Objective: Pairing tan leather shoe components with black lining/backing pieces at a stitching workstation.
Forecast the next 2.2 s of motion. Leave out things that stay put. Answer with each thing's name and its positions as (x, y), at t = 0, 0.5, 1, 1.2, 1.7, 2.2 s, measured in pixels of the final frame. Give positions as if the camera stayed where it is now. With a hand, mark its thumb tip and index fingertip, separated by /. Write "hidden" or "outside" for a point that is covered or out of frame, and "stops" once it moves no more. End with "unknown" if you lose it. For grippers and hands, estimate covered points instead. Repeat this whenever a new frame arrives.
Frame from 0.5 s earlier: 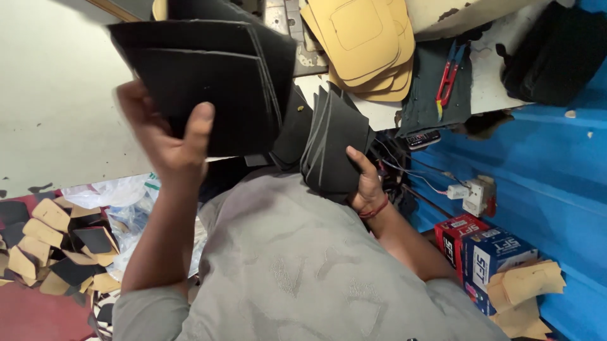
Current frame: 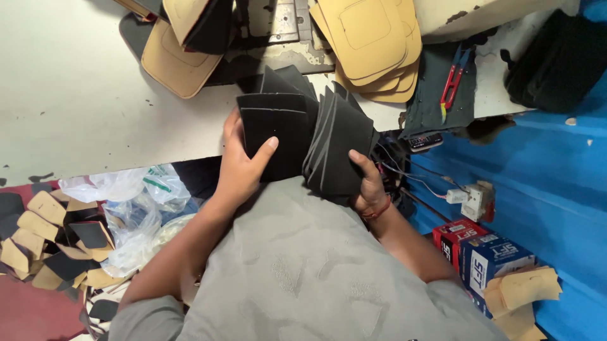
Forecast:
stack of black lining pieces: (275, 133) (251, 127) (237, 160) (244, 155) (208, 171) (145, 167)
stack of black lining pieces: (339, 144) (347, 144) (357, 112) (302, 119) (236, 124) (164, 122)
single black lining piece: hidden hidden (280, 124) (280, 124) (280, 124) (296, 130)
left hand: (272, 141)/(253, 111) (252, 140)/(252, 111) (229, 186)/(231, 116) (253, 182)/(244, 124) (224, 200)/(218, 147) (175, 202)/(160, 148)
right hand: (351, 153)/(334, 142) (366, 156)/(345, 135) (363, 143)/(375, 111) (311, 159)/(308, 130) (267, 171)/(256, 131) (325, 143)/(323, 132)

